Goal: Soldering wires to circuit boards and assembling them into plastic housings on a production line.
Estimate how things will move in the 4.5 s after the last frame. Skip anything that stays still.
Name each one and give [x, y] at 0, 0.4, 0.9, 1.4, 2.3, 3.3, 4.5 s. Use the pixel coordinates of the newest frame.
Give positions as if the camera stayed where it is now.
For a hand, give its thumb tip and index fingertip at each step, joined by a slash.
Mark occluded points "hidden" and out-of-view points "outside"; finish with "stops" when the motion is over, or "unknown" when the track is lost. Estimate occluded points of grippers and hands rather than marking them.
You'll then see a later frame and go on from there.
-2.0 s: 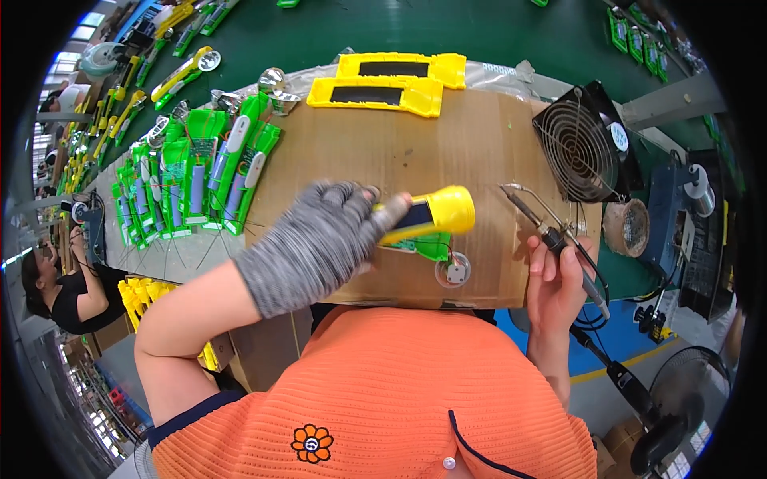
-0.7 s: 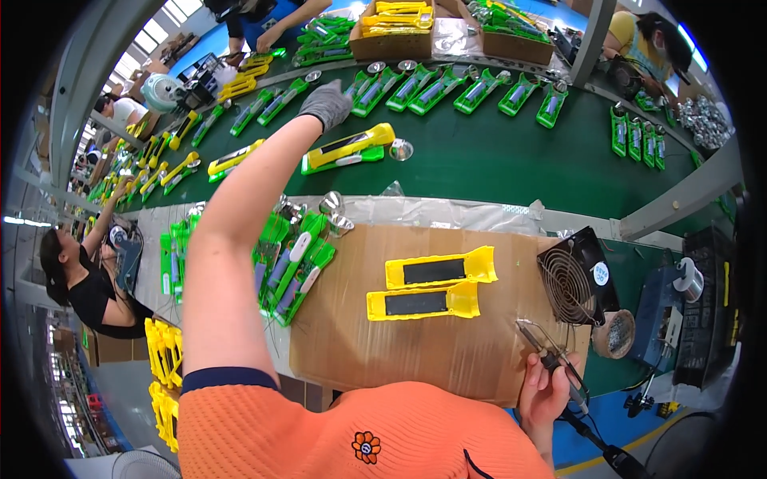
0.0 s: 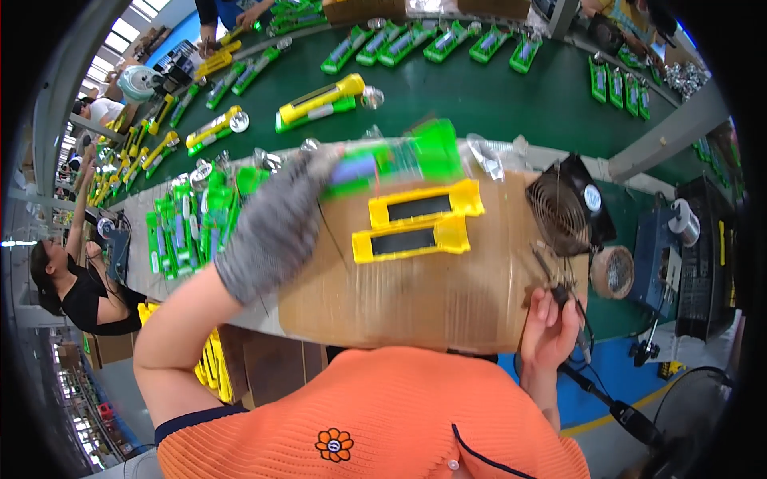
soldering iron: [560, 293] [557, 297] [493, 302] [475, 299] [468, 299] [532, 285] [503, 292]
green housing with battery and circuit board: [386, 163] [390, 275] [395, 279] [398, 280] [405, 283] [411, 296] [411, 296]
yellow housing with black panel: [410, 241] [410, 241] [410, 241] [410, 241] [410, 241] [411, 219] [464, 273]
left hand: [313, 200]/[344, 149] [336, 273]/[364, 244] [389, 293]/[392, 282] [388, 289]/[391, 279] [386, 292]/[393, 279] [431, 251]/[432, 235] [424, 262]/[429, 259]
right hand: [573, 303]/[569, 310] [570, 305]/[567, 308] [507, 303]/[516, 297] [489, 299]/[499, 294] [480, 300]/[489, 296] [549, 286]/[546, 290] [514, 291]/[523, 286]

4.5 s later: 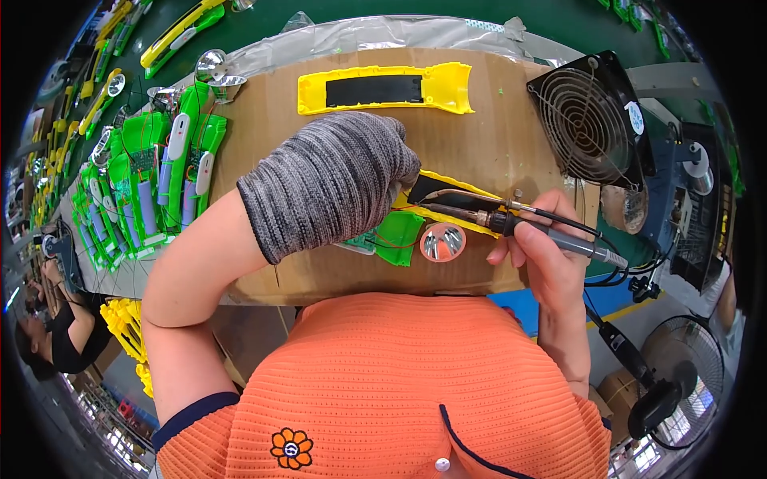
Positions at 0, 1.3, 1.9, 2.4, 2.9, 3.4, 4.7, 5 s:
soldering iron: [505, 224] [515, 215] [537, 226] [536, 221] [551, 233] [521, 233] [539, 228] [539, 220]
yellow housing with black panel: [453, 200] [450, 201] [459, 204] [455, 203] [425, 184] [442, 191] stops
left hand: [393, 185]/[400, 180] [396, 186]/[401, 175] [384, 183]/[391, 169] [378, 222]/[377, 206] [420, 214]/[428, 203] [417, 201]/[414, 191] stops
right hand: [521, 224]/[531, 217] [530, 218]/[538, 215] [554, 233]/[556, 227] [552, 228]/[548, 230] [567, 242]/[567, 234] [535, 239]/[547, 234] [551, 239]/[563, 231] [558, 228]/[555, 231]

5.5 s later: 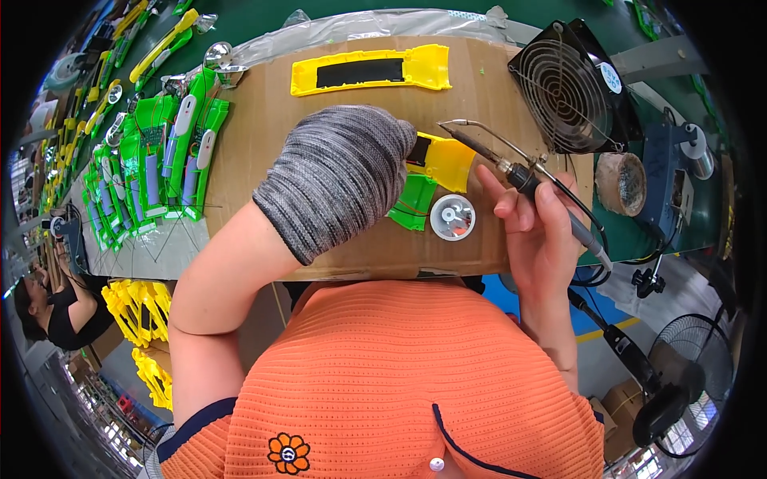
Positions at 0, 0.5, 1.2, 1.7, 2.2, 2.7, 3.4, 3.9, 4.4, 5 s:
soldering iron: [523, 180] [529, 240] [484, 241] [464, 242] [459, 241] [537, 206] [550, 211] [547, 217] [544, 213] [556, 213]
green housing with battery and circuit board: [407, 200] [407, 200] [379, 196] [383, 196] [383, 197] [381, 199] [383, 144] [227, 13] stops
yellow housing with black panel: [419, 151] [389, 143] [389, 143] [389, 143] [389, 143] [389, 143] [372, 112] outside stops
green housing with battery and circuit board: hidden hidden hidden hidden hidden hidden hidden hidden outside [328, 129]
left hand: [401, 159]/[394, 148] [264, 238]/[281, 214] [350, 213]/[357, 200] [350, 210]/[357, 192] [349, 210]/[358, 192] [348, 205]/[356, 186] [314, 153]/[345, 85] outside outside [277, 153]/[292, 93]
right hand: [546, 186]/[542, 190] [546, 248]/[548, 241] [500, 250]/[510, 245] [479, 252]/[495, 245] [471, 254]/[491, 245] [551, 216]/[553, 216] [565, 219]/[564, 223] [561, 224]/[562, 230] [558, 225]/[559, 229] [574, 223]/[569, 225]

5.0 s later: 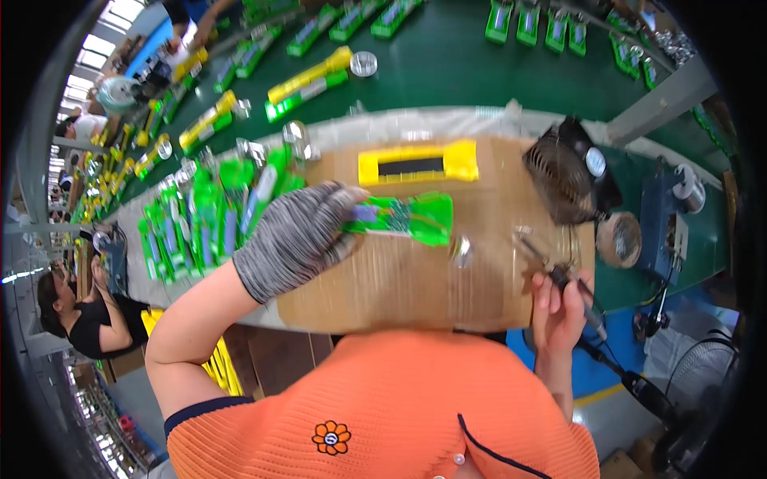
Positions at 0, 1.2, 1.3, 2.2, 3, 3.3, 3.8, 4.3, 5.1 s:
soldering iron: [560, 277] [480, 300] [478, 300] [467, 300] [474, 296] [471, 294] [485, 293] [543, 277] [537, 248]
yellow housing with black panel: [417, 164] [417, 164] [417, 164] [417, 164] [417, 164] [417, 164] [417, 164] [419, 166] [440, 218]
green housing with battery and circuit board: [389, 217] [403, 270] [403, 271] [404, 272] [403, 271] [403, 271] [405, 271] stops
left hand: [347, 230]/[365, 187] [396, 273]/[397, 262] [395, 273]/[398, 262] [394, 275]/[397, 264] [389, 273]/[398, 264] [389, 273]/[398, 263] [390, 273]/[396, 264] [386, 186]/[404, 167] [409, 227]/[415, 216]
right hand: [574, 283]/[571, 285] [490, 309]/[506, 299] [489, 309]/[505, 298] [477, 309]/[492, 300] [483, 304]/[498, 297] [482, 301]/[495, 295] [495, 297]/[510, 292] [561, 282]/[562, 279] [550, 255]/[553, 250]

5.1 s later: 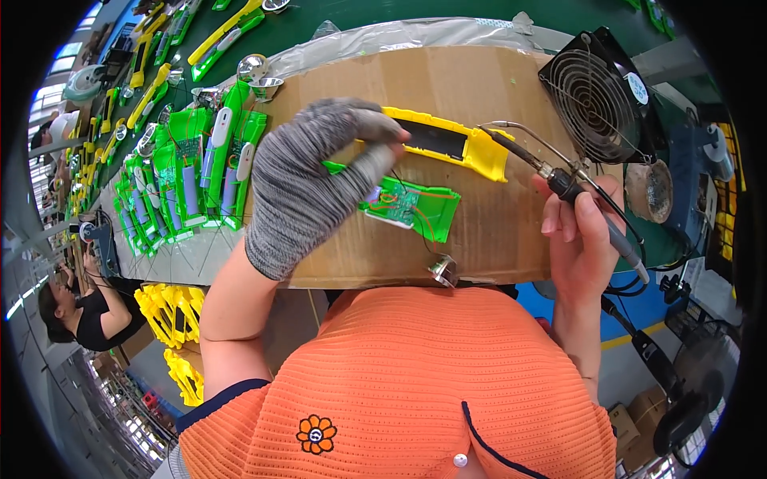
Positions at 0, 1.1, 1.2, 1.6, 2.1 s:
soldering iron: [564, 186] [518, 203] [516, 203] [518, 201] [546, 203]
yellow housing with black panel: [436, 140] [475, 183] stops
left hand: [394, 154]/[401, 140] [415, 166]/[420, 161] stops
right hand: [581, 196]/[585, 190] [533, 205]/[544, 199] [533, 204]/[543, 199] [535, 203]/[543, 200] [561, 207]/[568, 203]

